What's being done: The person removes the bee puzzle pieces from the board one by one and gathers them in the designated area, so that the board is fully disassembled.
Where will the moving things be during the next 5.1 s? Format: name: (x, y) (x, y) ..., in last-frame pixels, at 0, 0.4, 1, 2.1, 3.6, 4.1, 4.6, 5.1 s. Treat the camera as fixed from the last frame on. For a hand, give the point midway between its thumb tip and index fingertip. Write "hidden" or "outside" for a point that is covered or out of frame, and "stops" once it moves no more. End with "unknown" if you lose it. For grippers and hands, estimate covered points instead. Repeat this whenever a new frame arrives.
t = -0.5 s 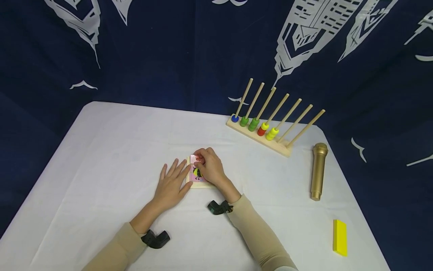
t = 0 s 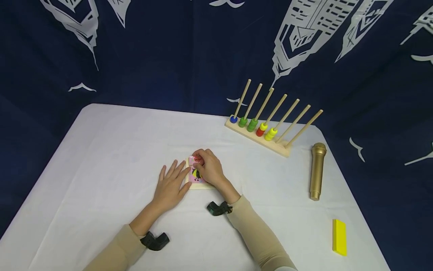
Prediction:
pink corner puzzle piece with red patch: (194, 160) (193, 160) (219, 151) (231, 156) hidden (232, 157) stops
right hand: (198, 160) (199, 159) (224, 148) (238, 154) (219, 149) (212, 153) (210, 154) (209, 159)

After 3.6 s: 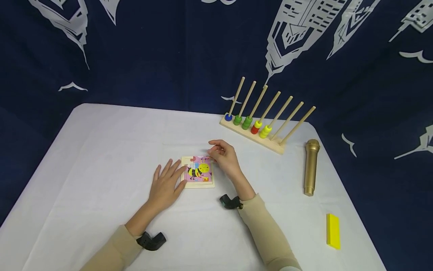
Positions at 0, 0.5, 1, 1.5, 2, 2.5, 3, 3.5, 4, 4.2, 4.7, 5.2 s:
right hand: (214, 148) (207, 151) (205, 153) (204, 157) (204, 159) (204, 160) (203, 160) (203, 160) (203, 161) (204, 160) (206, 158) (210, 152)

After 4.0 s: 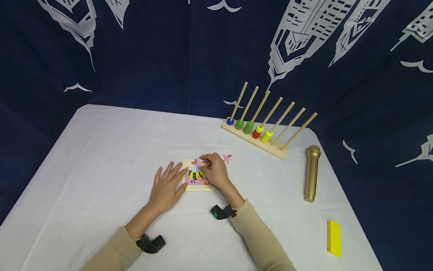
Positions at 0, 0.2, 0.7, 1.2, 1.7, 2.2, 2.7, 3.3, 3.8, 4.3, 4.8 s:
pink edge puzzle piece with red and blue patches: (200, 162) (200, 162) (200, 161) (203, 156) (236, 149) (239, 157) stops
right hand: (205, 164) (205, 163) (207, 161) (212, 155) (244, 147) (247, 154) (247, 157) (246, 152) (223, 152) (214, 158) (213, 160)

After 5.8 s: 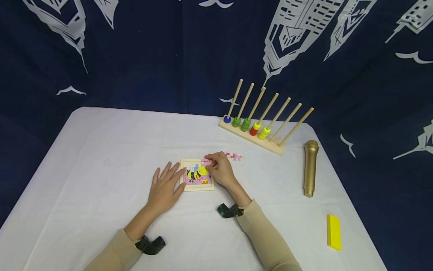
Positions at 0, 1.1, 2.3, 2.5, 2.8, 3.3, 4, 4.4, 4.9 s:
pink corner puzzle piece with bee antennae: (206, 162) (210, 156) (248, 157) stops
right hand: (210, 162) (218, 153) (255, 154) (254, 155) (254, 155) (256, 151) (230, 153) (206, 157) (195, 163)

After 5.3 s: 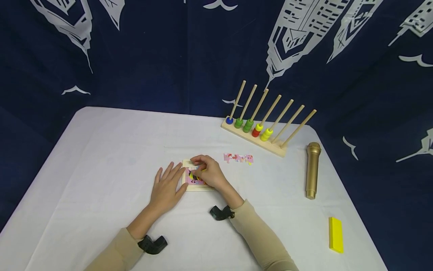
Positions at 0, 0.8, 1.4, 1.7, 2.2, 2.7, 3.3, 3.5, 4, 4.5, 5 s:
pink puzzle piece with bee tail: (190, 172) (190, 173) (190, 172) (191, 172) (191, 172) (192, 170) (221, 163) (228, 164) (229, 167) stops
right hand: (196, 167) (196, 171) (196, 171) (196, 172) (197, 169) (198, 167) (227, 160) (234, 161) (236, 164) (236, 165) (239, 160)

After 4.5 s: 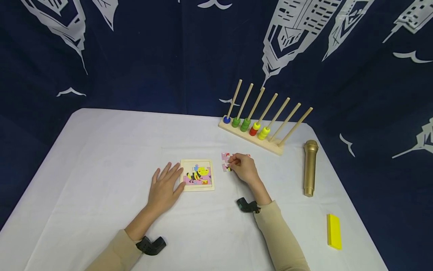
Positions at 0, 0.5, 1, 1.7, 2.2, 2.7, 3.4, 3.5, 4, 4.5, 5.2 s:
puzzle piece with blue wing and bee stripes: (198, 172) (198, 172) (198, 172) (198, 172) (197, 171) (197, 172) (197, 171) (197, 171) (196, 170) (197, 166) (237, 161)
right hand: (234, 164) (237, 159) (214, 160) (202, 163) (201, 167) (200, 169) (200, 169) (200, 169) (201, 167) (203, 163) (244, 159)

